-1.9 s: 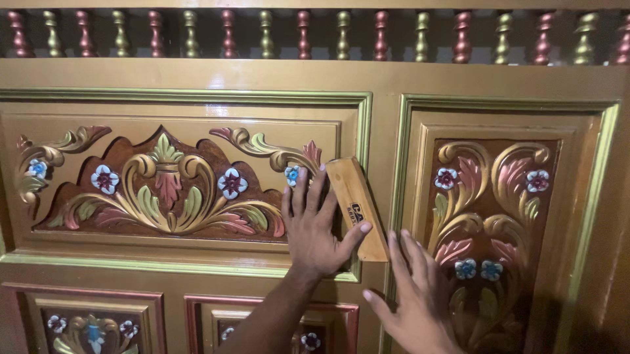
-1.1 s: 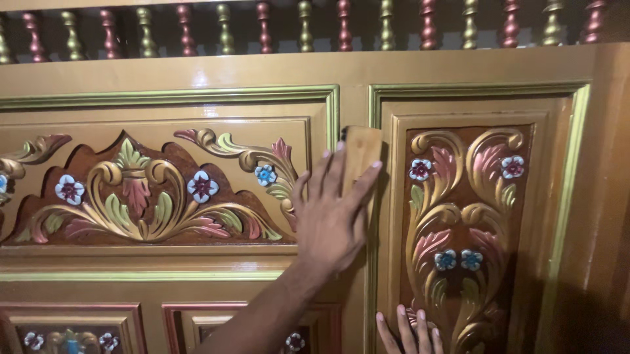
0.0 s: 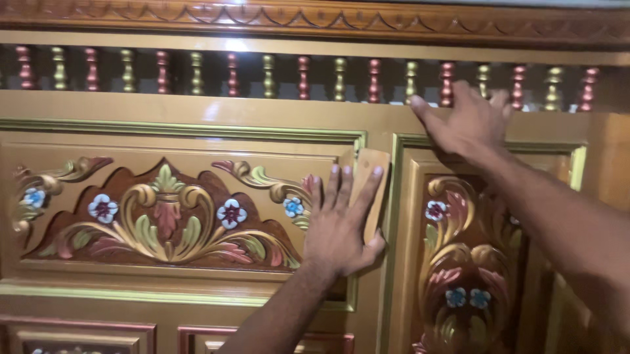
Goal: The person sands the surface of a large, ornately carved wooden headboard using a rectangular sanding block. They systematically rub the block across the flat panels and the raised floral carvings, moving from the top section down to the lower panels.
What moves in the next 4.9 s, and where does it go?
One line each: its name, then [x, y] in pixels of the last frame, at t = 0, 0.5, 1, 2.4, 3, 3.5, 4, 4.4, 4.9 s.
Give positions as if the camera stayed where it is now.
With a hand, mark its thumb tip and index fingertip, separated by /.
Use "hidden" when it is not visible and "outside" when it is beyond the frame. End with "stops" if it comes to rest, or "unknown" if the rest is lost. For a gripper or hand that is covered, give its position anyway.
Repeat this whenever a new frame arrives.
wooden block brush with black bristles: [367, 197] [346, 185] [409, 157] [387, 153] [343, 133] [358, 164] [333, 161] [344, 209] [387, 122]
left hand: [379, 236]/[374, 169] [349, 225]/[346, 160] [404, 204]/[405, 136] [390, 189]/[380, 123] [355, 172]/[338, 107] [359, 197]/[359, 141] [345, 190]/[322, 138] [338, 242]/[354, 188] [387, 157]/[372, 99]
right hand: [415, 102]/[457, 89] [425, 98]/[457, 104] [421, 107]/[455, 110] [426, 104]/[455, 99] [425, 106]/[453, 101] [425, 105]/[456, 103] [428, 104]/[459, 114] [426, 104]/[460, 105] [426, 106]/[457, 104]

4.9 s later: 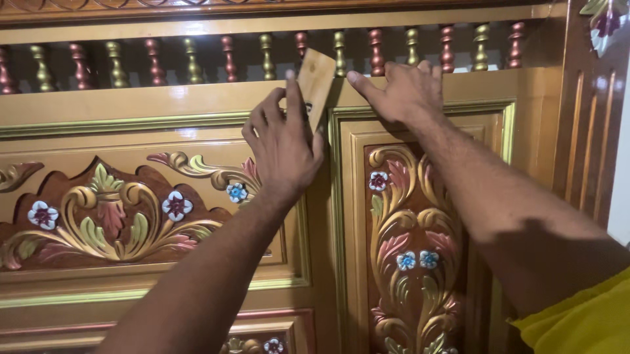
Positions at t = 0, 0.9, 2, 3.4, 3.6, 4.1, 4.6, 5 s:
wooden block brush with black bristles: [308, 98] [294, 104] [249, 96] [241, 101] [209, 101] [199, 99] [281, 93] [211, 98]
left hand: [316, 134]/[286, 75] [290, 128]/[297, 78] [254, 147]/[257, 73] [284, 141]/[241, 71] [256, 144]/[208, 75] [235, 115]/[199, 70] [297, 118]/[302, 70] [231, 124]/[224, 82]

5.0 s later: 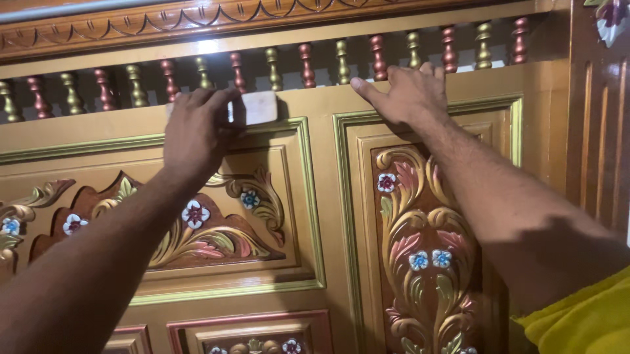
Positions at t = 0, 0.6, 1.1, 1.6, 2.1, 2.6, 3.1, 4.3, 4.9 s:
wooden block brush with black bristles: [222, 112] [177, 121] [262, 115] [156, 128] [213, 130] [229, 139] [150, 154] [184, 164] [250, 148]
left hand: [242, 135]/[234, 96] [203, 138]/[188, 104] [288, 143]/[264, 98] [192, 138]/[151, 130] [247, 142]/[212, 124] [258, 147]/[222, 133] [173, 144]/[129, 157] [199, 173]/[195, 142] [263, 167]/[266, 122]

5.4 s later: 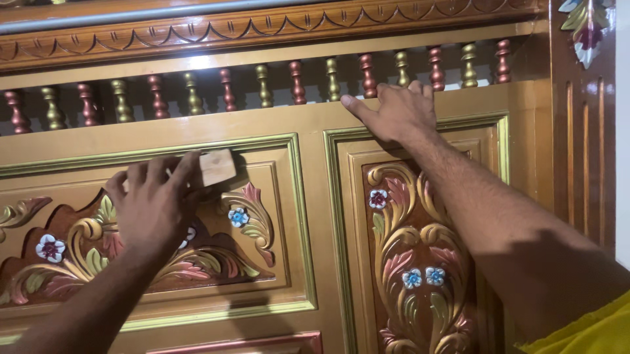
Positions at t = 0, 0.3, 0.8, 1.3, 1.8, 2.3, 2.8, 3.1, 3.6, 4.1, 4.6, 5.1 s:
wooden block brush with black bristles: [181, 177] [176, 180] [231, 170] [214, 180] [185, 180] [242, 169] [253, 217] [234, 169] [249, 219] [254, 269] [257, 278] [245, 195]
left hand: [202, 196]/[193, 155] [197, 193]/[187, 160] [244, 188]/[241, 148] [232, 200]/[227, 157] [213, 198]/[195, 158] [260, 190]/[254, 146] [243, 240]/[276, 200] [256, 187]/[250, 143] [265, 231]/[267, 195] [266, 280]/[276, 244] [260, 288]/[282, 259] [262, 208]/[257, 166]

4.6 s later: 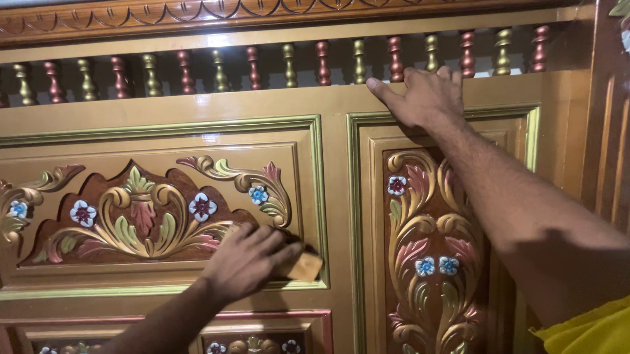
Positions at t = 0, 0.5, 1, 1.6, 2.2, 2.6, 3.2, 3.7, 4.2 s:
wooden block brush with black bristles: [274, 254] [266, 173] [270, 246] [260, 276] [192, 283] [237, 281] [265, 280] [193, 283] [191, 283]
left hand: [275, 264]/[298, 237] [281, 187]/[279, 145] [283, 250]/[291, 223] [270, 287]/[282, 253] [206, 296]/[212, 254] [253, 296]/[261, 258] [279, 291]/[288, 253] [207, 300]/[214, 258] [211, 303]/[213, 257]

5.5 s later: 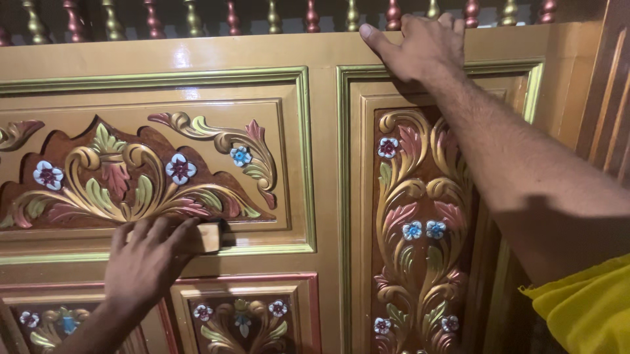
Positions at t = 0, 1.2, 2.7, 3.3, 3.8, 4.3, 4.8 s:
wooden block brush with black bristles: [171, 239] [198, 182] [292, 82] [415, 211] [371, 163] [392, 160] [383, 179]
left hand: [194, 258]/[190, 213] [228, 201]/[204, 148] [298, 44]/[268, 43] [355, 210]/[346, 164] [349, 218]/[331, 167] stops
right hand: [366, 30]/[406, 29] [364, 30]/[405, 24] [354, 117]/[388, 82] [403, 200]/[412, 191] [360, 170]/[377, 134] [377, 171]/[391, 138] [361, 186]/[389, 149]

